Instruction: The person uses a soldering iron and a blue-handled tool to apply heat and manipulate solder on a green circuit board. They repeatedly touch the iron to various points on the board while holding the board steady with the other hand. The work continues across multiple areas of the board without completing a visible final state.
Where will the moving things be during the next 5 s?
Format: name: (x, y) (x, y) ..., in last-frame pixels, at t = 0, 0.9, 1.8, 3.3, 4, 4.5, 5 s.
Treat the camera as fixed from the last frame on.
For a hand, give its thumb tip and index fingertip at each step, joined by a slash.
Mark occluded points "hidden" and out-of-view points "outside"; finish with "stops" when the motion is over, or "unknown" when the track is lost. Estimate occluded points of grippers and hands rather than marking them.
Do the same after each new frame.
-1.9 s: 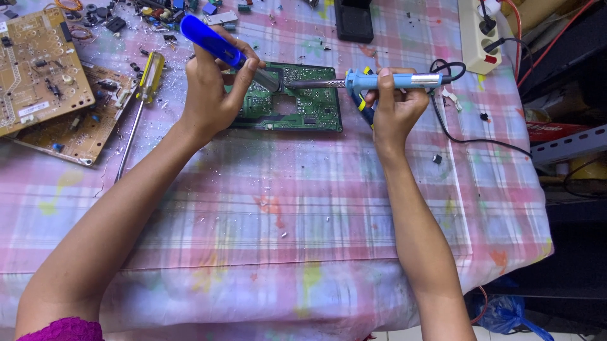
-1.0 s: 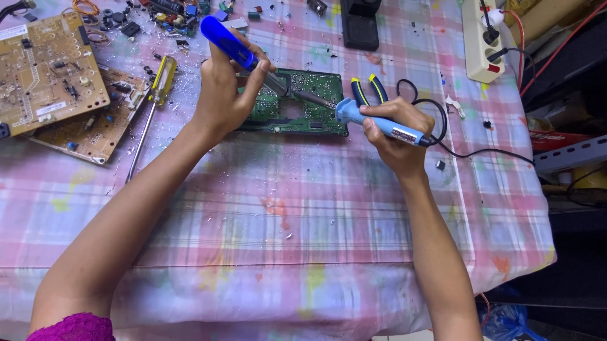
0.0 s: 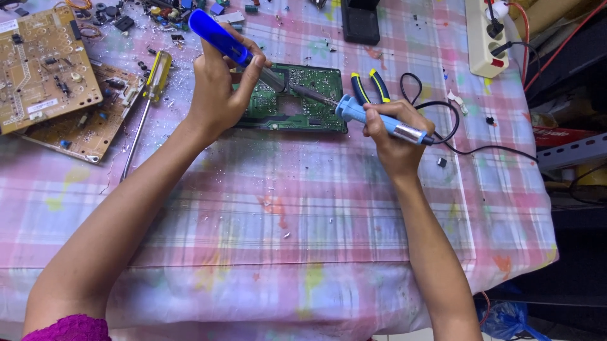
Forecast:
light blue soldering iron: (358, 112) (357, 103) (348, 121) (362, 115) (366, 118) (371, 116) (364, 114)
blue-handled desoldering pump: (240, 54) (241, 55) (239, 54) (243, 55) (288, 45) (248, 22) (246, 62)
left hand: (260, 56)/(242, 37) (262, 56)/(243, 36) (261, 55)/(242, 37) (259, 57)/(243, 40) (306, 53)/(298, 14) (268, 18)/outside (264, 63)/(247, 44)
right hand: (370, 108)/(367, 111) (371, 90)/(368, 103) (358, 115)/(357, 120) (373, 110)/(371, 111) (376, 114)/(374, 117) (383, 110)/(378, 111) (376, 110)/(372, 113)

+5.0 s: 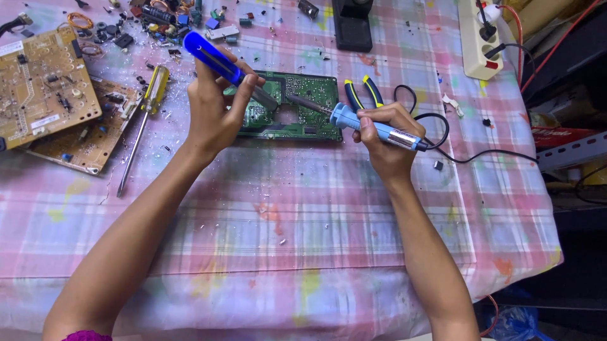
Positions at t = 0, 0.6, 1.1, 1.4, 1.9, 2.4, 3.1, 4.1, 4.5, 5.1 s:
blue-handled desoldering pump: (235, 75) (237, 79) (229, 68) (228, 68) (225, 67) (222, 67) (220, 67) (216, 67) (197, 56) (174, 62)
left hand: (253, 75)/(235, 58) (255, 81)/(237, 63) (245, 66)/(228, 50) (244, 65)/(228, 51) (243, 64)/(224, 49) (241, 65)/(223, 49) (239, 65)/(221, 50) (234, 63)/(216, 50) (209, 48)/(196, 30) (178, 40)/(179, 31)
right hand: (364, 116)/(361, 119) (365, 115)/(363, 119) (364, 108)/(363, 122) (370, 107)/(370, 118) (363, 115)/(361, 119) (356, 121)/(355, 124) (370, 111)/(366, 106) (371, 112)/(366, 110) (374, 110)/(370, 113) (378, 104)/(374, 114)

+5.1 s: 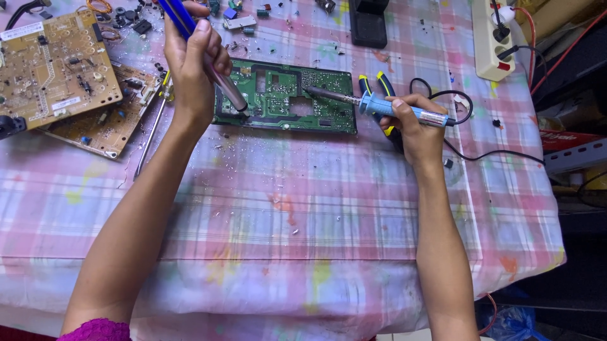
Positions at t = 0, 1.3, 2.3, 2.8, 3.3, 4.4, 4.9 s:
light blue soldering iron: (377, 106) (379, 102) (373, 106) (385, 115) stops
blue-handled desoldering pump: (199, 47) (215, 53) (235, 66) stops
green circuit board: (284, 96) (284, 96) (285, 109) (281, 127) stops
left hand: (205, 25)/(206, 17) (230, 46)/(207, 23) (253, 62)/(225, 34) (250, 61)/(241, 39) (252, 62)/(243, 48) (253, 60)/(246, 45) (255, 62)/(244, 38)
right hand: (396, 99)/(390, 109) (396, 97)/(394, 96) (389, 101)/(385, 104) (402, 104)/(397, 109) (401, 108)/(395, 112) (407, 102)/(403, 113) (405, 103)/(403, 113)

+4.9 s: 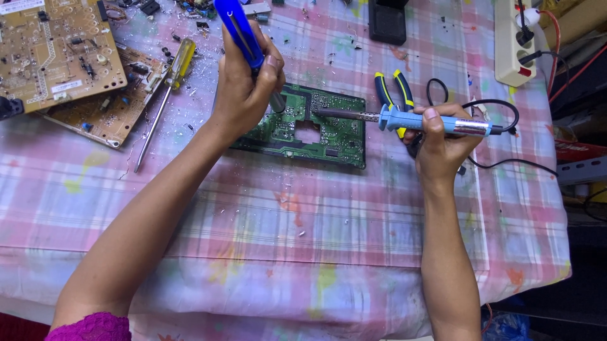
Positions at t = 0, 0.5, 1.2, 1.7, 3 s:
light blue soldering iron: (403, 120) (394, 135) (361, 169) (392, 147) (387, 78)
left hand: (274, 55)/(264, 28) (270, 50)/(263, 29) (271, 50)/(261, 19) (272, 49)/(258, 13) (267, 46)/(260, 28)
right hand: (430, 109)/(425, 118) (410, 126)/(405, 132) (371, 174)/(374, 175) (418, 146)/(411, 148) (396, 50)/(397, 65)

